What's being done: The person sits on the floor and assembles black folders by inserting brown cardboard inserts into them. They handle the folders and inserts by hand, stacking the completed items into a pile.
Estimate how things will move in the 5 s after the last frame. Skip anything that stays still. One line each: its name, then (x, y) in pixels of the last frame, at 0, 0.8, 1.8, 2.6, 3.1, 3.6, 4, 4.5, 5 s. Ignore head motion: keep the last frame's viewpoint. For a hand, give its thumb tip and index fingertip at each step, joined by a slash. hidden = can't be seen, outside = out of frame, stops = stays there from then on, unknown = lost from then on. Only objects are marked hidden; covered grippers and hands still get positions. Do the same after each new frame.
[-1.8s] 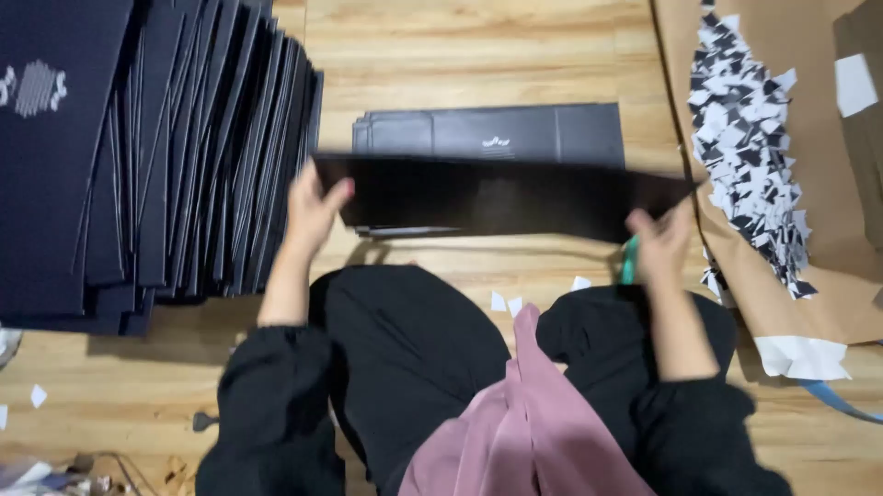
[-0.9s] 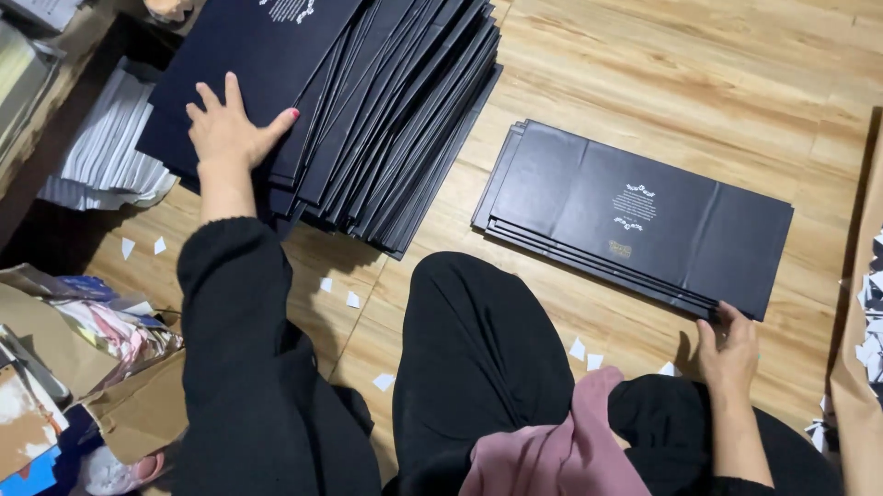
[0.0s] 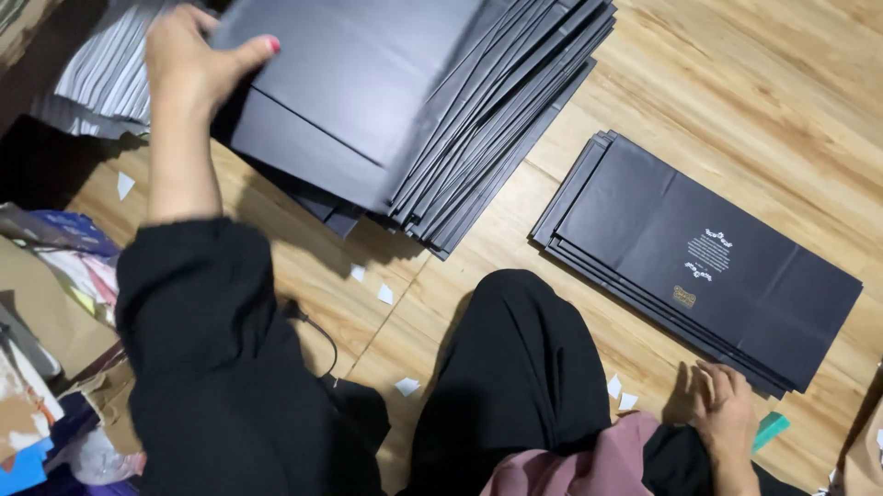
thin bunch of black folders: (352, 76) (597, 316) (599, 307) (744, 328) (689, 335) (698, 271) stops
thick bunch of black folders: hidden (378, 13) (378, 13) (378, 13) (378, 13) (378, 13) (378, 13) (318, 7) (357, 4)
left hand: (273, 41)/(216, 36) (495, 333)/(504, 331) (536, 242)/(530, 245) (595, 272)/(610, 224) (575, 258)/(575, 244) (480, 128)/(425, 47) (380, 151)/(380, 83) (285, 48)/outside (375, 102)/(382, 90)
right hand: (696, 389)/(700, 366) (713, 426)/(716, 405) (701, 378)/(683, 368) outside (806, 435)/(826, 440) (799, 382)/(824, 376) (754, 398)/(769, 382) (753, 398)/(759, 382) (745, 394)/(747, 379)

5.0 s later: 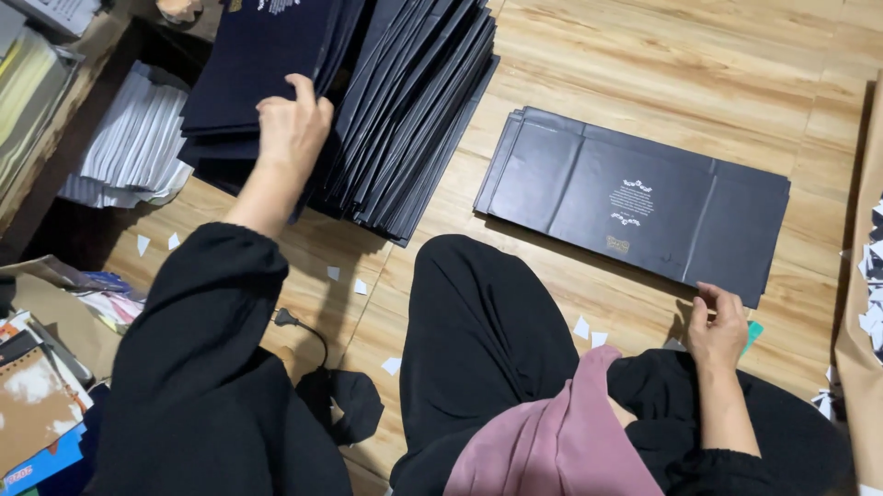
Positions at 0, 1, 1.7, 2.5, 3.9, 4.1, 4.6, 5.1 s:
thick bunch of black folders: (273, 48) (410, 144) (637, 279) (649, 280) (644, 282) (642, 302) stops
left hand: (302, 116)/(308, 106) (499, 291)/(513, 245) (556, 255)/(597, 205) (643, 250)/(614, 247) (621, 254)/(624, 259) (628, 240)/(632, 244) (633, 276)/(632, 256) (633, 285)/(629, 263)
right hand: (702, 302)/(701, 287) (437, 214)/(453, 198) (710, 327)/(700, 290) (672, 327)/(690, 292) (653, 335)/(705, 282) (650, 352)/(685, 318) (662, 356)/(684, 323) (663, 354)/(683, 325)

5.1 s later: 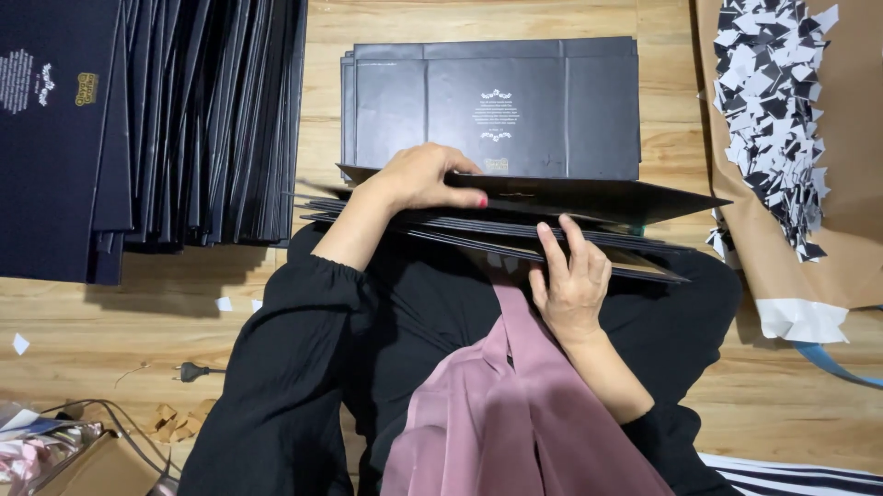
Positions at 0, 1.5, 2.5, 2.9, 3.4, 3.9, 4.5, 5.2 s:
thick bunch of black folders: (504, 218) (504, 222) (503, 218) (504, 220) (501, 216) (503, 212) (517, 244) (489, 230)
left hand: (486, 203)/(481, 180) (508, 227)/(511, 201) (526, 226)/(525, 194) (527, 214)/(529, 197) (525, 179)/(527, 173) (533, 198)/(525, 188) (526, 1)/outside (402, 86)/(393, 62)

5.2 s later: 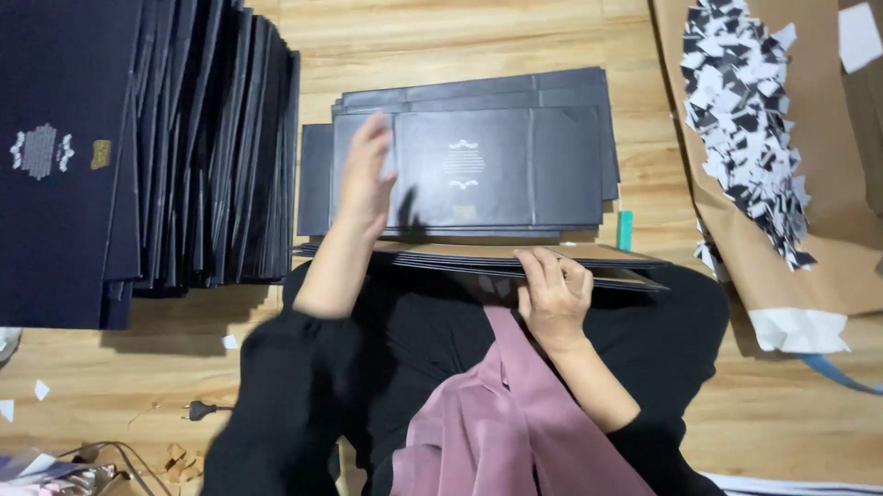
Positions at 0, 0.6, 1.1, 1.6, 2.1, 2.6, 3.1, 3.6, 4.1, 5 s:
stack of black folders: (483, 96) (483, 96) (483, 96) (483, 96) (483, 96) (483, 96) (483, 96) (472, 140) (483, 128) (468, 136)
thick bunch of black folders: (476, 262) (485, 250) (479, 237) (471, 244) (475, 241) (480, 212) (480, 146) (479, 148) hidden hidden
left hand: (386, 133)/(377, 112) (468, 153)/(454, 118) (472, 163)/(468, 135) (364, 256)/(358, 226) (340, 248)/(304, 185) (338, 220)/(329, 209) (346, 138)/(325, 146) (358, 136)/(338, 159) (372, 140)/(341, 144) (309, 177)/(269, 110)
right hand: (529, 273)/(518, 251) (540, 270)/(522, 245) (532, 263)/(524, 242) (567, 260)/(594, 229) (593, 261)/(646, 218) (612, 236)/(629, 229) (609, 124)/(631, 129) (586, 105)/(610, 137) (598, 114)/(617, 135) (625, 190)/(623, 133)

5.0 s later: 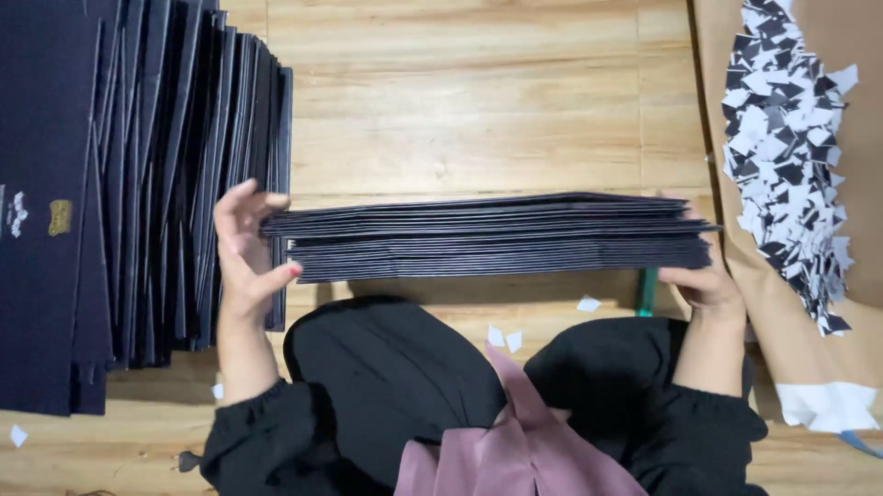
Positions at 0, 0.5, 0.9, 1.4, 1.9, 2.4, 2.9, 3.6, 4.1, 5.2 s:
stack of black folders: (494, 238) (488, 269) (487, 287) (490, 288) (490, 257) (487, 258) (486, 254) (497, 260) (494, 249) (544, 292)
left hand: (301, 264)/(253, 185) (467, 324)/(471, 230) (437, 284)/(418, 215) (480, 316)/(444, 225) (396, 285)/(352, 210) (217, 247)/(266, 169) (245, 297)/(286, 218) (271, 247)/(300, 211) (343, 310)/(286, 211) (362, 326)/(362, 279)
right hand: (659, 268)/(658, 198) (638, 306)/(664, 206) (607, 299)/(675, 240) (559, 255)/(581, 216) (619, 253)/(642, 195) (752, 232)/(671, 179) (742, 245)/(686, 174) (715, 287)/(700, 187) (626, 262)/(675, 188) (696, 337)/(713, 297)

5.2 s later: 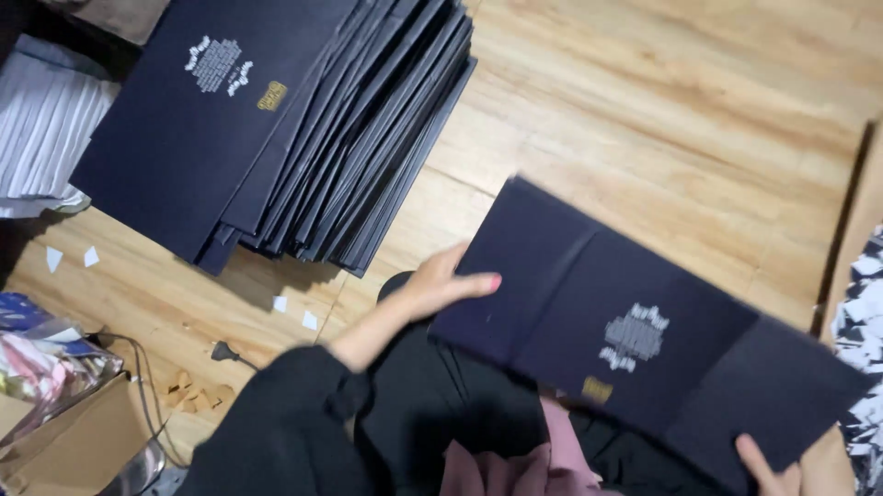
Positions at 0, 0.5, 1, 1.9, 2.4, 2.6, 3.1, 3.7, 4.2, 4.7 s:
stack of black folders: (637, 335) (452, 147) (142, 46) (189, 33) (188, 68) (187, 64) (175, 66) (182, 48) (177, 40) (177, 40)
left hand: (497, 282)/(496, 246) (207, 316)/(219, 294) (75, 167)/(112, 177) (105, 135)/(51, 182) (312, 159)/(268, 70) (318, 148)/(266, 55) (314, 146)/(270, 56) (213, 116)/(170, 67) (208, 127)/(186, 88) (205, 177)/(179, 137)
right hand: (744, 445)/(775, 417) (648, 185)/(669, 149) outside (535, 349)/(552, 313) (519, 343)/(552, 297) (519, 344)/(552, 298) (523, 344)/(554, 297) (522, 345)/(553, 298) (523, 343)/(556, 299) (553, 397)/(558, 374)

